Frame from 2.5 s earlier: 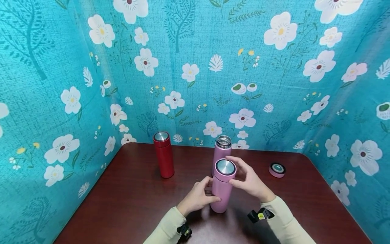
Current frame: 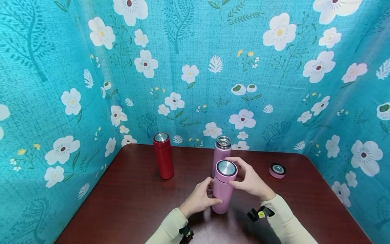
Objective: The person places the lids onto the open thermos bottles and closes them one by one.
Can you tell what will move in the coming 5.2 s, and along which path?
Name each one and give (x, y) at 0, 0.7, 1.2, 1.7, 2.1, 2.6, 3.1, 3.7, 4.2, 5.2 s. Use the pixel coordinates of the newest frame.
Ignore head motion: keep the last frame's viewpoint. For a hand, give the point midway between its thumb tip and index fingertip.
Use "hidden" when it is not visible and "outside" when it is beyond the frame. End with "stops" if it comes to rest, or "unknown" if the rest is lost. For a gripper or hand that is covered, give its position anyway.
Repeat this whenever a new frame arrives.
pink thermos bottle: (222, 195) (223, 195) (222, 195) (223, 194) (223, 194) (223, 195) (223, 195) (224, 195) (214, 187) (197, 166)
pink lid with steel top: (226, 171) (226, 171) (227, 171) (226, 170) (227, 171) (227, 171) (227, 171) (227, 171) (216, 164) (197, 146)
left hand: (224, 194) (224, 194) (225, 194) (225, 194) (225, 194) (226, 194) (227, 191) (231, 189) (221, 181) (202, 161)
right hand: (230, 171) (230, 170) (230, 171) (229, 171) (229, 170) (230, 171) (232, 171) (238, 179) (242, 190) (246, 198)

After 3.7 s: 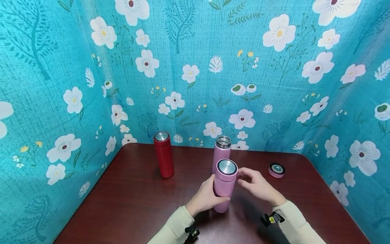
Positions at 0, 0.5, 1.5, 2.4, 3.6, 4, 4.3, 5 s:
pink thermos bottle: (224, 193) (214, 186) (197, 165) (194, 157) stops
pink lid with steel top: (227, 169) (216, 163) (197, 145) (193, 137) stops
left hand: (230, 188) (221, 180) (202, 160) (199, 152) (194, 156) (207, 168) (215, 165) (220, 159)
right hand: (238, 178) (242, 189) (245, 196) (244, 196) (246, 192) (255, 181) (261, 175) (277, 167)

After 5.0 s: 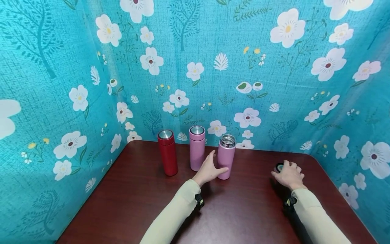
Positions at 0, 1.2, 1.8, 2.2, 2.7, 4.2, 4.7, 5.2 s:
pink thermos bottle: (225, 159) (226, 159) (226, 162) (227, 167) (227, 175) (224, 181) stops
pink lid with steel top: (280, 168) (281, 168) (276, 171) (270, 171) (261, 169) (249, 166) (250, 165) (250, 162)
left hand: (224, 159) (229, 155) (230, 157) (232, 163) (232, 171) (229, 177) (227, 178) (226, 179)
right hand: (283, 167) (286, 168) (281, 170) (274, 171) (264, 168) (251, 165) stops

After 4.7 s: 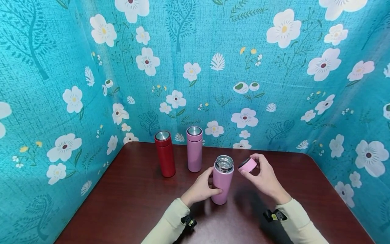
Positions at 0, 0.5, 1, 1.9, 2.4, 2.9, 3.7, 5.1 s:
pink lid with steel top: (247, 165) (248, 162) (246, 158) (238, 158) (231, 159) (227, 159) stops
right hand: (250, 164) (250, 163) (249, 160) (242, 161) (235, 162) (231, 162) (229, 164) (230, 161)

